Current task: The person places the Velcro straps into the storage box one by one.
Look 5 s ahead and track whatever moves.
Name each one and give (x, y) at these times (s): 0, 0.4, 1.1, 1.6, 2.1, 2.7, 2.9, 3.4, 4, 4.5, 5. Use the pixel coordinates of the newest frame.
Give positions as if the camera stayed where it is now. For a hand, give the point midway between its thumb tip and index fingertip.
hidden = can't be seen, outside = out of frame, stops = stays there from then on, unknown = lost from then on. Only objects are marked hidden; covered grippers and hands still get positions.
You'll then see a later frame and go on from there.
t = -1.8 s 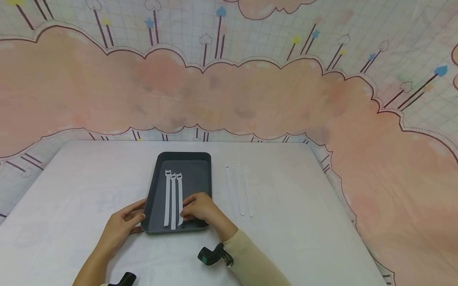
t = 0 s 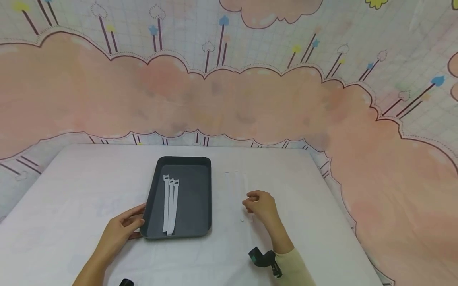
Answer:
white Velcro strap: (248, 192) (248, 192) (247, 196) (248, 196) (248, 195) (247, 191) (247, 192) (247, 193) (243, 196) (227, 194) (213, 194)
right hand: (240, 199) (245, 206) (244, 207) (245, 204) (246, 202) (246, 202) (246, 202) (245, 203) (240, 202) (224, 203) (209, 203)

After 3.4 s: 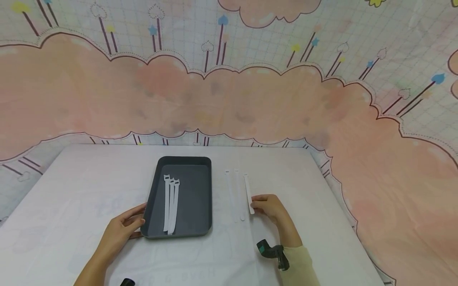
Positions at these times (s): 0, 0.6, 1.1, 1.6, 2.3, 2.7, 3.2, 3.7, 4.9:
white Velcro strap: (248, 194) (244, 196) (228, 195) (214, 195) (196, 199) (189, 203) (184, 204) (181, 206) (181, 206)
right hand: (247, 203) (241, 202) (226, 204) (211, 205) (192, 209) (185, 212) (180, 214) (177, 218) (195, 201)

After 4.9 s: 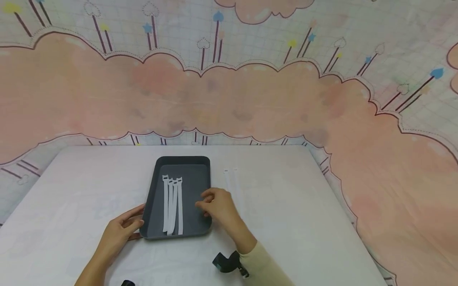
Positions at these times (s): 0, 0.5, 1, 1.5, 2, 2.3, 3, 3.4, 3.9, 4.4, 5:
white Velcro strap: (238, 194) (238, 194) (238, 194) (238, 193) (238, 193) (239, 194) (237, 191) (238, 192) (237, 194) (236, 191) (224, 192)
right hand: (195, 201) (237, 200) (235, 205) (235, 204) (236, 201) (237, 201) (234, 200) (234, 200) (233, 198) (232, 198) (220, 201)

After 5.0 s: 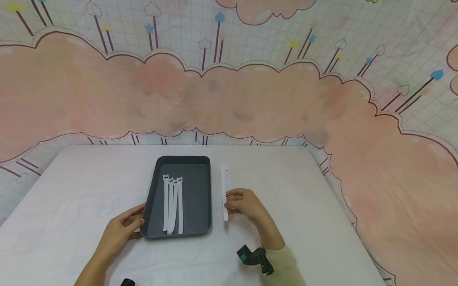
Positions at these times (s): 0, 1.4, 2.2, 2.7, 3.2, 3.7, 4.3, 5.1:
white Velcro strap: (224, 192) (190, 202) (186, 204) stops
right hand: (220, 201) (184, 210) (183, 214) (183, 215) (209, 196) (230, 209) (229, 208) (228, 205)

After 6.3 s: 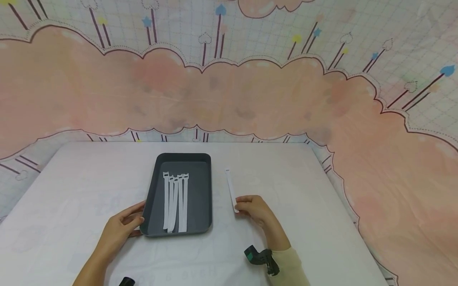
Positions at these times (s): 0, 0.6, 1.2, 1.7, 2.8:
white Velcro strap: (232, 191) (226, 192) (210, 191) (194, 194) (189, 200)
right hand: (230, 205) (225, 205) (208, 205) (191, 209) (189, 216)

